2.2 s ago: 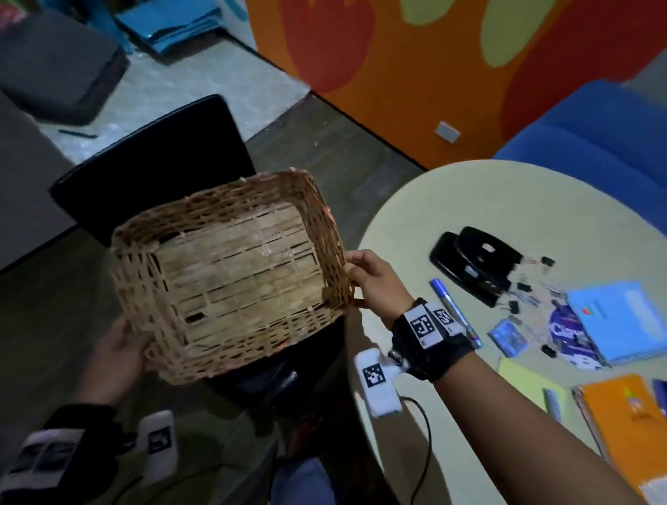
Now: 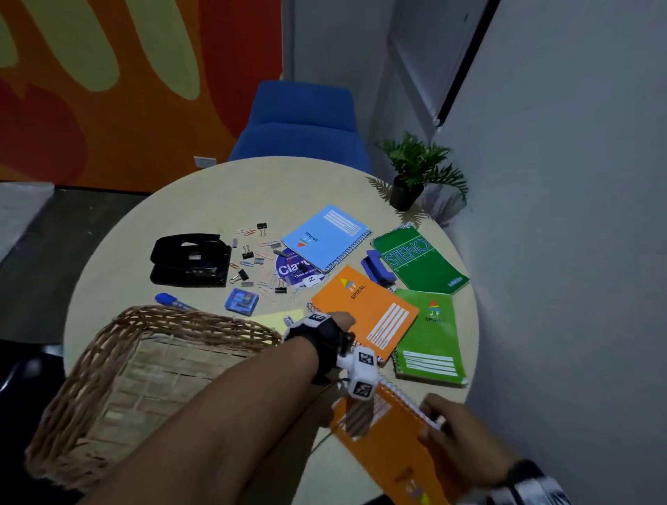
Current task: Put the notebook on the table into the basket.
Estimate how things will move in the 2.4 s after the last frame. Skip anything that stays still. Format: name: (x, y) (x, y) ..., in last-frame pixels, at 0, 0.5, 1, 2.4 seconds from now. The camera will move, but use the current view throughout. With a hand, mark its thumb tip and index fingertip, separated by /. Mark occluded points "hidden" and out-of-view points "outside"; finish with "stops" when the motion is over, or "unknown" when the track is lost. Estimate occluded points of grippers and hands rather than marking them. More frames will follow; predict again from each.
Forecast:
orange spiral notebook: hidden hidden (365, 372) (146, 379)

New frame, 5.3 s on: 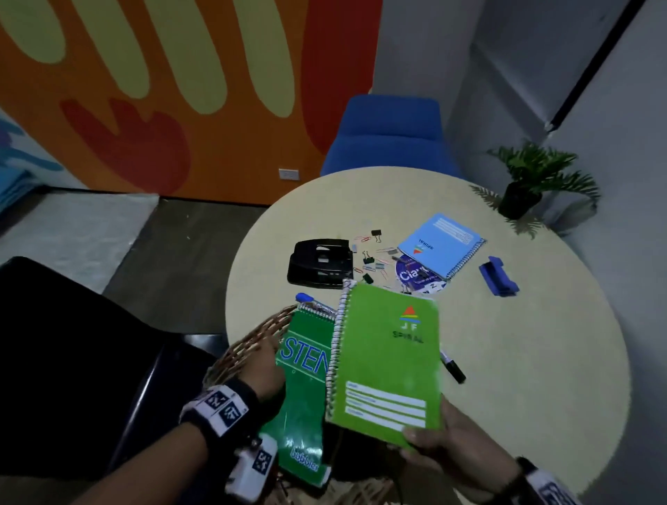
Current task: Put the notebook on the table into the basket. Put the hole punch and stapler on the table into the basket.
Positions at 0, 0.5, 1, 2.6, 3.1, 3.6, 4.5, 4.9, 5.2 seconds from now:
dark green steno pad: (304, 390) (275, 354) (369, 397) (369, 397) (369, 397) (369, 397) (369, 397) (369, 397) hidden
light green spiral notebook: (386, 362) (309, 382) (328, 384) hidden (331, 458) stops
light blue spiral notebook: (442, 246) (442, 246) (442, 246) hidden hidden hidden (331, 371) stops
left hand: (280, 364)/(280, 342) (263, 351)/(276, 334) (286, 353)/(288, 343) unknown
right hand: (398, 437)/(391, 381) (329, 418)/(323, 417) (362, 406)/(373, 416) unknown

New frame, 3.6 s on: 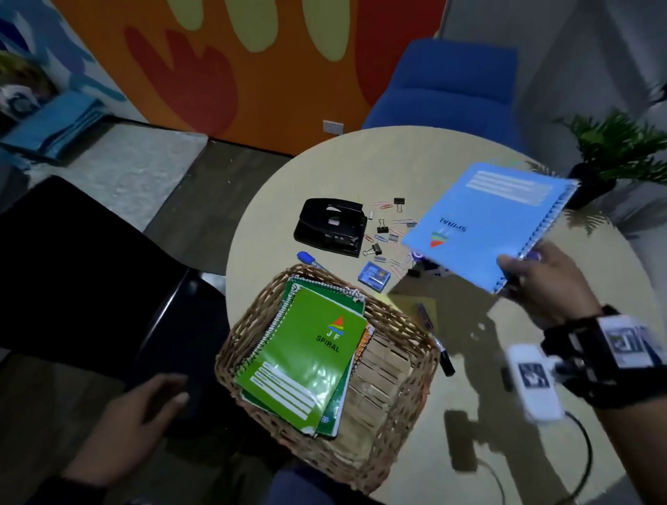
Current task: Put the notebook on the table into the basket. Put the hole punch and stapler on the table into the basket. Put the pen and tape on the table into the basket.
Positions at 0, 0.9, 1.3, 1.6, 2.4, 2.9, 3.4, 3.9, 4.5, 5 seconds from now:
black hole punch: (330, 226) (337, 226) (338, 227) (325, 211) (407, 392) (409, 361) (403, 362) stops
small blue stapler: (528, 267) (528, 267) (528, 267) (524, 270) (563, 305) (442, 424) (348, 422) (359, 417) (378, 429) (378, 429)
blue-capped marker: (316, 263) (316, 263) (316, 263) (316, 263) (316, 263) (316, 263) (316, 263) (317, 264) (296, 257) (299, 387)
small translucent blue sharpener: (374, 276) (374, 276) (374, 276) (374, 276) (374, 276) (374, 276) (374, 276) (374, 276) (373, 274) (377, 248)

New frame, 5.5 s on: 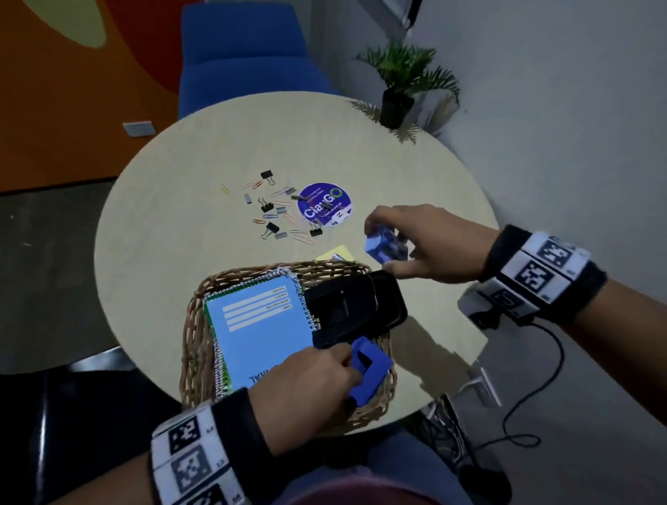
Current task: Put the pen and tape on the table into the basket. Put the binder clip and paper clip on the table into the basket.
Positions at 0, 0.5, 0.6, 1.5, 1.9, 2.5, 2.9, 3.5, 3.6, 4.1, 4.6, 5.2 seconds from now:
blue-capped marker: (325, 393) (368, 402) (365, 398) (371, 391) stops
small translucent blue sharpener: (385, 246) (323, 359) (319, 366) (304, 367) stops
black-capped marker: hidden hidden hidden (360, 264) (384, 282) (344, 352) (330, 376) stops
black binder clip: (271, 228) (271, 228) (271, 228) hidden hidden (232, 275) (255, 334) stops
black binder clip: (316, 232) (316, 232) (316, 232) (316, 232) (316, 232) (316, 232) (316, 232) (308, 231) (309, 220) (294, 325) (281, 343) (281, 343)
black binder clip: (267, 206) (267, 206) (267, 206) (267, 206) (267, 206) (267, 206) (267, 206) (267, 206) (268, 205) (258, 197) (219, 279) (262, 364)
left hand: (346, 382)/(362, 369) (327, 417)/(370, 386) (308, 415)/(334, 396) (279, 226)/(270, 217) (275, 215)/(266, 216) (240, 284)/(241, 272) (253, 317)/(254, 305) (258, 206)/(259, 204) (262, 204)/(264, 203) (261, 197)/(257, 194) (229, 284)/(233, 279) (271, 374)/(278, 358)
right hand: (387, 267)/(370, 235) (336, 363)/(309, 346) (329, 362)/(309, 348) (369, 277)/(369, 268) (401, 284)/(392, 277) (351, 353)/(347, 356) (332, 250)/(327, 240) (314, 229)/(311, 231) (310, 223)/(309, 222) (291, 309)/(282, 311) (287, 293)/(273, 281) (332, 216)/(319, 203)

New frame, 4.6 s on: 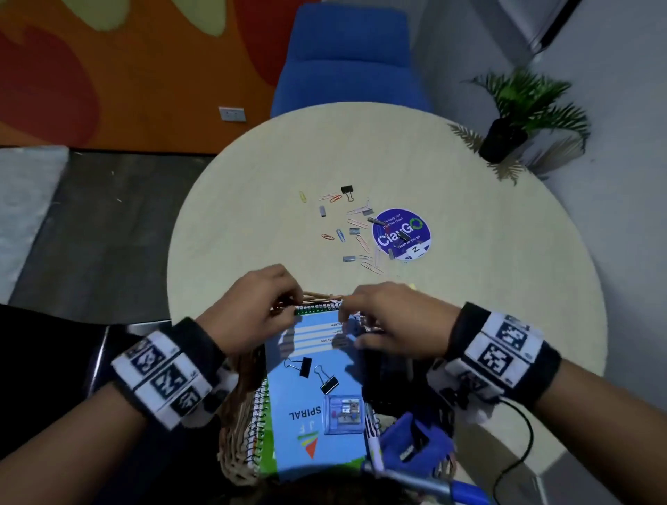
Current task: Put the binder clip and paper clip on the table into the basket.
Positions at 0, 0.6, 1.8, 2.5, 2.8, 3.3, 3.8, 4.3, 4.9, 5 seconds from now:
yellow sticky note pad: (398, 297) (398, 297) (398, 297) (398, 297) (390, 298) (392, 295) (362, 279) (308, 370) stops
black binder clip: (283, 302) (307, 406) (304, 397) (304, 397) (304, 397) hidden hidden hidden hidden hidden
black binder clip: (347, 190) (347, 190) hidden (339, 194) (326, 196) (309, 390) (305, 404) hidden hidden hidden
black binder clip: (403, 236) (401, 239) hidden hidden (323, 381) hidden hidden hidden hidden hidden
left hand: (294, 312)/(298, 307) (316, 425)/(325, 408) (342, 188)/(341, 186) (332, 200)/(330, 197) (330, 201)/(328, 197) (313, 383)/(318, 366) (252, 305)/(253, 293) (312, 234)/(313, 228) (329, 230)/(320, 232) (331, 226)/(328, 224)
right hand: (354, 343)/(341, 323) (407, 250)/(396, 231) (411, 331)/(394, 297) (416, 303)/(402, 274) (415, 291)/(406, 284) (406, 292)/(395, 288) (399, 280)/(383, 267) (412, 264)/(402, 251) (412, 278)/(408, 272) (410, 278)/(413, 276)

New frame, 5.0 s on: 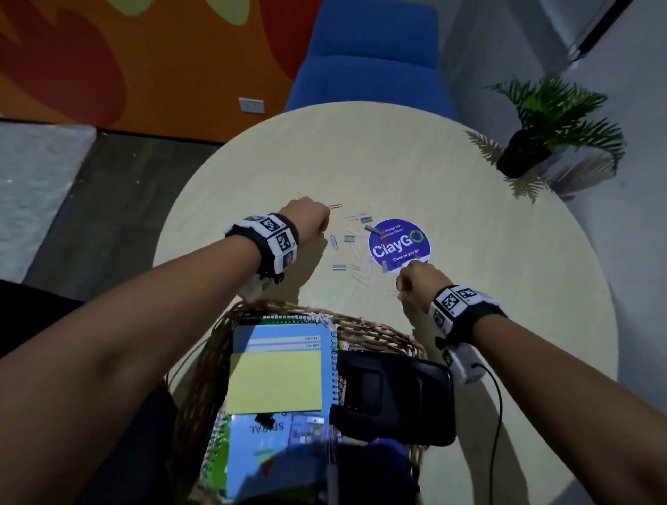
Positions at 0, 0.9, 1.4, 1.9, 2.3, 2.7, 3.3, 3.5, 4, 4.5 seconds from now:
yellow paper clip: (300, 199) (296, 199) (286, 205) (274, 211) (263, 381) stops
pale pink paper clip: (318, 203) (318, 203) (318, 203) (318, 203) (318, 203) (318, 203) (321, 203) (313, 209) (291, 222) (268, 237)
strip of staples: (372, 229) (372, 229) (372, 221) (372, 219) (341, 264) (285, 385) stops
strip of staples: (385, 267) (385, 267) (385, 267) (385, 267) (385, 267) (385, 267) (385, 267) (383, 263) (378, 254) (336, 269)
left hand: (320, 233)/(319, 230) (289, 199)/(294, 196) (289, 205)/(284, 212) (266, 212)/(272, 212) (261, 347)/(269, 337) (224, 293)/(231, 282) (315, 205)/(315, 200) (318, 202)/(319, 198) (287, 206)/(283, 209) (258, 235)/(259, 227)
right hand: (402, 296)/(404, 293) (311, 330)/(283, 341) (370, 226)/(373, 220) (376, 222)/(375, 219) (342, 260)/(336, 254) (288, 351)/(280, 348) (337, 315)/(319, 314) (382, 270)/(376, 266) (378, 265)/(381, 260) (331, 280)/(320, 281)

